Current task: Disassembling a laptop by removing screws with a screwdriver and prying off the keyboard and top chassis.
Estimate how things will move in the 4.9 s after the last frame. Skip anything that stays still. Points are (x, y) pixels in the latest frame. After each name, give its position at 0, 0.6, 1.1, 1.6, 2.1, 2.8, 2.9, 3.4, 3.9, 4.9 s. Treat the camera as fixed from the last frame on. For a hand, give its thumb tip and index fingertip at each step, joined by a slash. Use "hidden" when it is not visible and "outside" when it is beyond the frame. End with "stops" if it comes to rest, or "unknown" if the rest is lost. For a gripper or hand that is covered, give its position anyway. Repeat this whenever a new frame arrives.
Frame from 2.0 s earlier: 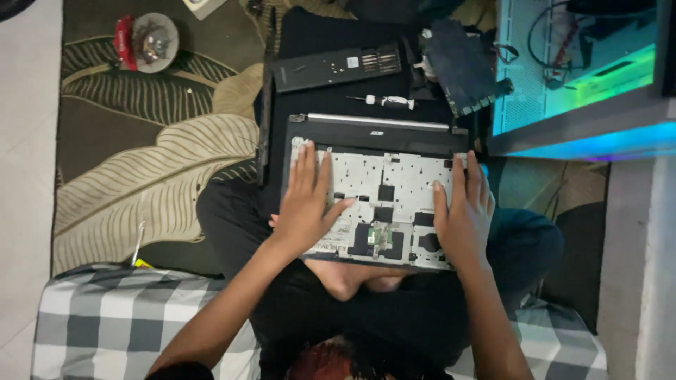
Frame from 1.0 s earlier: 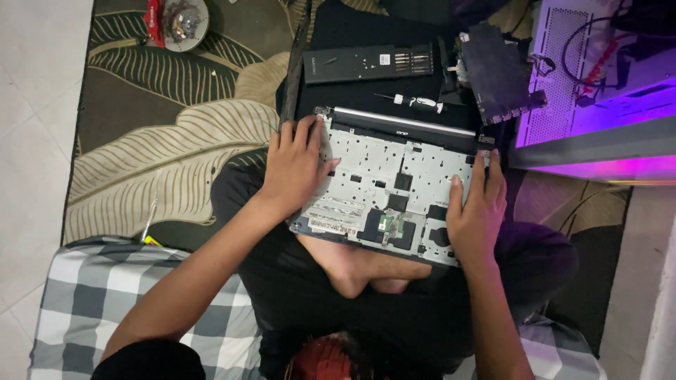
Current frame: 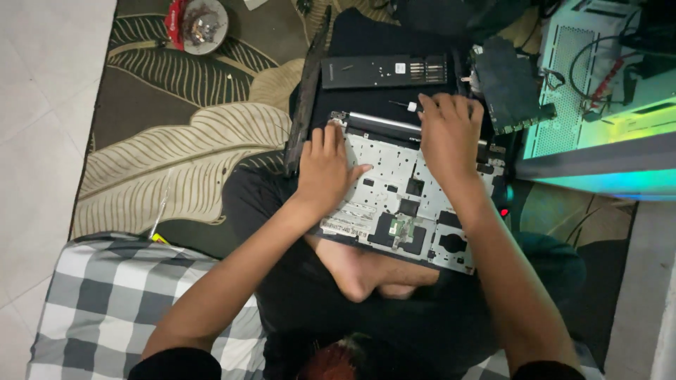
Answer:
black and white screwdriver: (418, 108) (374, 131) (362, 138) (361, 141) (360, 139) (376, 141) (375, 142) (351, 158) (347, 158) hidden
left hand: (370, 165)/(337, 128) (367, 167)/(338, 126) (362, 171)/(339, 128) (359, 166)/(339, 126) (355, 165)/(340, 123) (359, 154)/(341, 123) (340, 132)/(338, 114) (332, 107)/(331, 112) (336, 105)/(331, 110) (338, 109)/(331, 113)
right hand: (419, 110)/(420, 95) (375, 135)/(375, 127) (360, 142)/(363, 130) (359, 146)/(364, 134) (358, 142)/(361, 134) (378, 144)/(376, 136) (365, 146)/(372, 132) (338, 153)/(347, 128) stops

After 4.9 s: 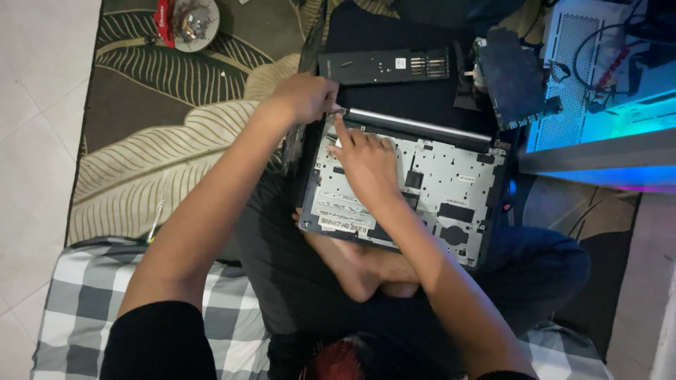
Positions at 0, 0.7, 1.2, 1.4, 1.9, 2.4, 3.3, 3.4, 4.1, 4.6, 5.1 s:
black and white screwdriver: hidden (457, 180) (533, 166) (526, 164) (510, 169) (509, 168) (537, 149) (534, 149) (531, 147) (524, 162) (523, 164)
left hand: (331, 103)/(325, 108) (347, 95)/(334, 88) (491, 166)/(492, 135) (496, 161)/(489, 137) (496, 159)/(487, 139) (496, 155)/(489, 140) (494, 155)/(489, 137) (493, 155)/(488, 138) (497, 148)/(487, 139) (483, 152)/(481, 138) (480, 150)/(481, 139)
right hand: (332, 145)/(339, 118) (446, 182)/(453, 158) (514, 155)/(516, 146) (516, 164)/(510, 148) (519, 157)/(507, 145) (517, 153)/(510, 141) (508, 154)/(508, 159) (508, 152)/(508, 157) (504, 145)/(510, 141) (500, 154)/(505, 144) (499, 155)/(503, 146)

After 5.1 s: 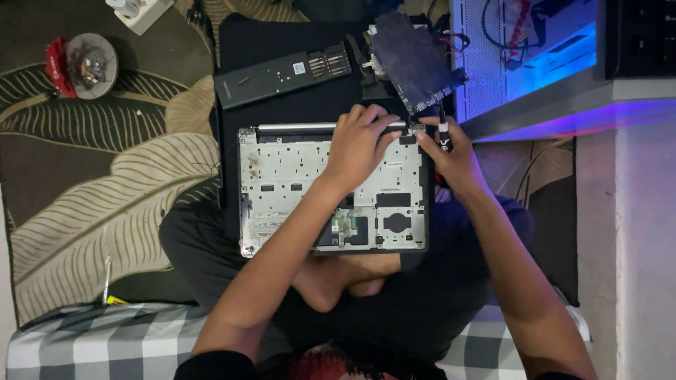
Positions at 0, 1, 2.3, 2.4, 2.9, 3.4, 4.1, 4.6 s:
partly disassembled laptop: (333, 189) (333, 191) (336, 190) (334, 193) (325, 195) (317, 205) (321, 197) (330, 195)
black and white screwdriver: (445, 137) (441, 137) (444, 142) (443, 145) (449, 188) (440, 198) stops
left hand: (398, 135)/(396, 124) (408, 117)/(404, 121) (270, 201)/(275, 198) (234, 238)/(236, 242) (260, 241)/(265, 244) (265, 244)/(271, 262) (264, 244)/(272, 254) (260, 246)/(271, 245)
right hand: (420, 134)/(423, 123) (416, 131)/(418, 121) (411, 138)/(424, 125) (411, 140)/(423, 126) (420, 178)/(438, 165) (412, 184)/(432, 168) (412, 180)/(430, 166) (423, 186)/(435, 168)

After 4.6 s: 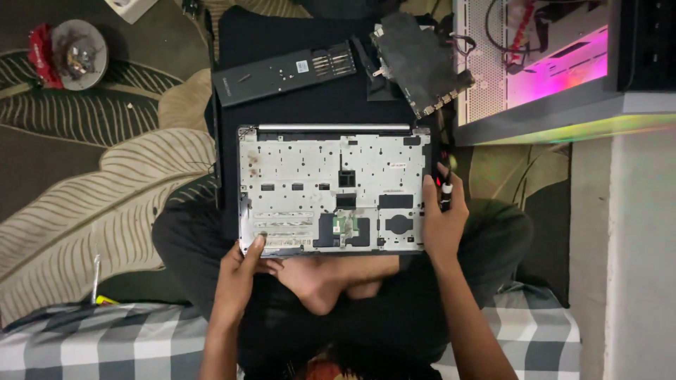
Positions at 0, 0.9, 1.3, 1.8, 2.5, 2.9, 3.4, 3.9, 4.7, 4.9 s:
black and white screwdriver: (446, 195) (454, 135) (449, 135) (449, 134) (450, 133) (446, 134) (446, 136) (462, 163) (537, 299) (530, 292)
left hand: (260, 242)/(271, 242) (258, 241)/(270, 243) (258, 240)/(269, 238) (233, 237)/(249, 244) (247, 80)/(249, 74) (257, 67)/(259, 61) (259, 57)/(259, 56) (303, 185)/(316, 188) (384, 241)/(393, 235) (384, 243)/(394, 241)
right hand: (427, 184)/(438, 166) (430, 131)/(439, 129) (428, 131)/(437, 132) (425, 124)/(435, 132) (427, 126)/(437, 135) (426, 128)/(433, 137) (426, 129)/(432, 137) (457, 158)/(470, 141) (503, 276)/(486, 256) (488, 266)/(476, 247)

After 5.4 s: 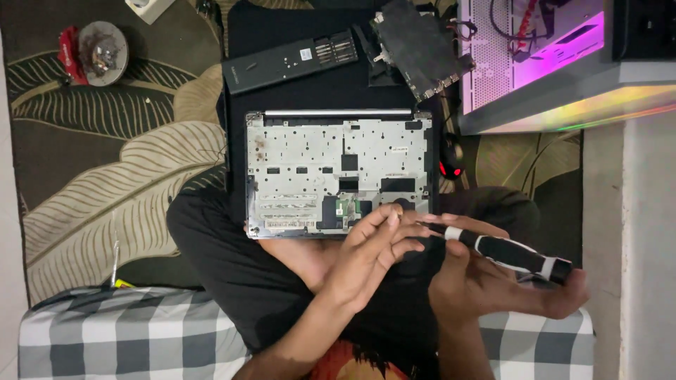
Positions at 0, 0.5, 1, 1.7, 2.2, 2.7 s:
black and white screwdriver: (499, 249) (479, 243) (463, 238) (470, 100) (453, 103) (452, 101)
left hand: (392, 219)/(405, 215) (396, 221)/(408, 219) (389, 218)/(405, 216) (403, 125)/(402, 103) (412, 122)/(408, 113) (412, 120)/(408, 112)
right hand: (460, 235)/(565, 262) (446, 230)/(530, 255) (424, 229)/(489, 251) (451, 113)/(506, 83) (441, 116)/(482, 84) (441, 116)/(478, 81)

